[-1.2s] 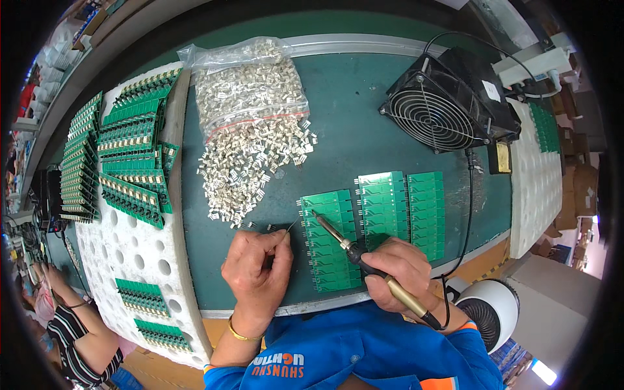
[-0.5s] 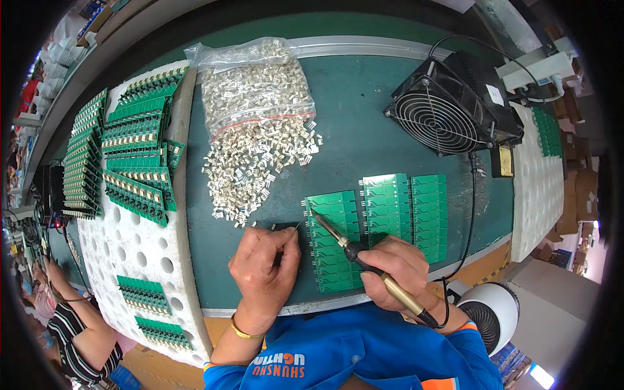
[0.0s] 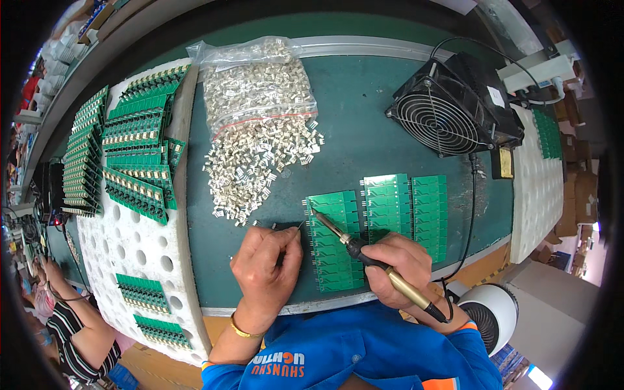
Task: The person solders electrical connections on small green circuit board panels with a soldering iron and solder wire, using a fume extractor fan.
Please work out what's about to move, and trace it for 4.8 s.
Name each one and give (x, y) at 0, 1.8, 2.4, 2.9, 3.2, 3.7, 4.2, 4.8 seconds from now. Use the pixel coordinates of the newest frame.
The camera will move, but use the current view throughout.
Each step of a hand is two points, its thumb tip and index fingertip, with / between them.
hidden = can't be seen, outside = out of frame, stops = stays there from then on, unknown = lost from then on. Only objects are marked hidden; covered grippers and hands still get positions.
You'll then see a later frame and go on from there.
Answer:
soldering iron with gold and black handle: (378, 265) (381, 277) (379, 274) (381, 272) (382, 272) (380, 275) (371, 285) (369, 289)
right hand: (360, 267)/(366, 248) (368, 279)/(371, 260) (361, 275)/(368, 260) (363, 272)/(369, 259) (364, 271)/(368, 259) (361, 276)/(367, 261) (351, 289)/(360, 269) (346, 296)/(358, 273)

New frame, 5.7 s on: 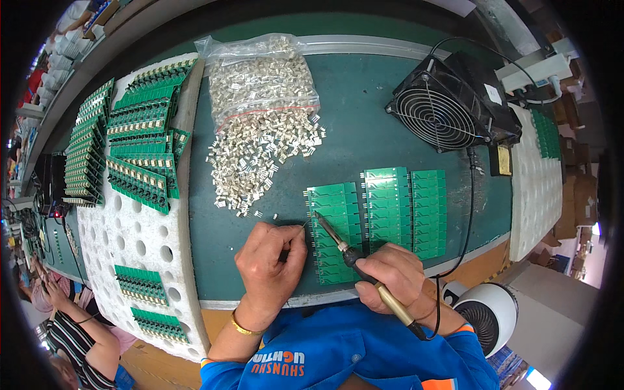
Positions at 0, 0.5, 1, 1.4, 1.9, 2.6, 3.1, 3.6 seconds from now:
left hand: (297, 232)/(297, 232) (298, 232)/(298, 232) (298, 233)/(299, 232) (298, 233)/(299, 232) (295, 231)/(295, 232) (293, 237)/(286, 246) (298, 237)/(292, 244) (300, 237)/(294, 244)
right hand: (349, 283)/(359, 261) (347, 285)/(357, 263) (344, 292)/(355, 267) (341, 293)/(354, 269) (351, 290)/(362, 267) (365, 292)/(372, 260) (358, 283)/(367, 267) (356, 283)/(366, 264)

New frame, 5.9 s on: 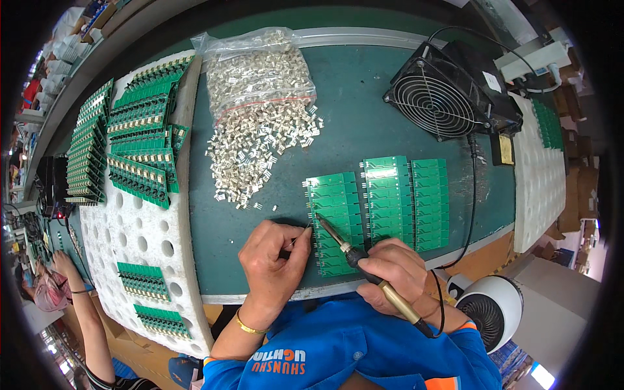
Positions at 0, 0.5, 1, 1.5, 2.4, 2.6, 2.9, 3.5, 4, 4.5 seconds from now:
thin solder wire: hidden (309, 225) (310, 225) (312, 225) (292, 228) (287, 234) (298, 237) (302, 237) stops
right hand: (348, 293)/(363, 262) (345, 296)/(362, 262) (346, 297)/(362, 262) (342, 299)/(359, 267) (356, 304)/(368, 267) (362, 299)/(373, 265) (367, 286)/(373, 270) (366, 276)/(370, 267) stops

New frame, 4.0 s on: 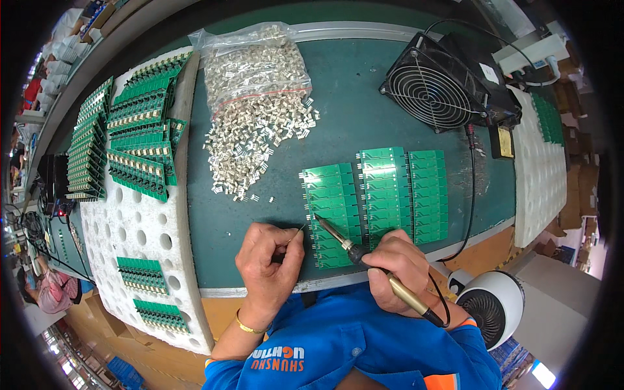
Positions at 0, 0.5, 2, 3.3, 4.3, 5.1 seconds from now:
soldering iron with gold and black handle: (378, 269) (379, 269) (381, 270) (385, 250) (389, 275) (386, 271)
right hand: (362, 268)/(367, 259) (363, 269)/(368, 258) (366, 274)/(370, 256) (370, 278)/(371, 244) (378, 278)/(379, 260) (372, 270)/(371, 259)

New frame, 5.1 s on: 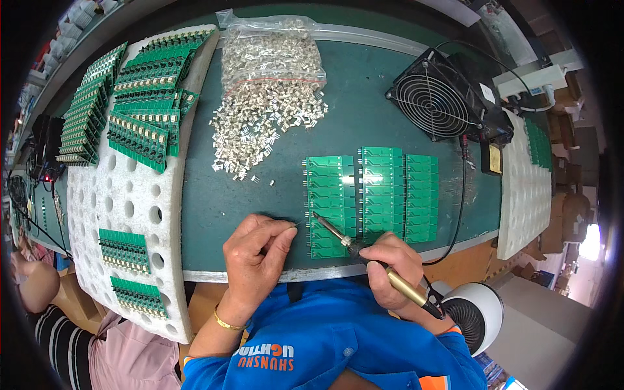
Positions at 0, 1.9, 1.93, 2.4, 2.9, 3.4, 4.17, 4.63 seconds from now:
soldering iron with gold and black handle: (378, 264) hidden hidden (372, 269) (364, 280) (363, 281) (361, 283) (358, 285)

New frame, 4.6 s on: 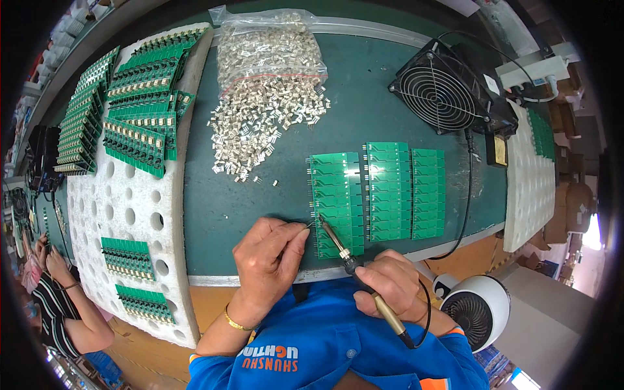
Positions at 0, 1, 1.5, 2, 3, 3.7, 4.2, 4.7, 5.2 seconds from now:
right hand: (345, 296)/(357, 268) (355, 277)/(361, 263) (356, 275)/(360, 263) (356, 275)/(359, 264) (361, 282)/(367, 271) stops

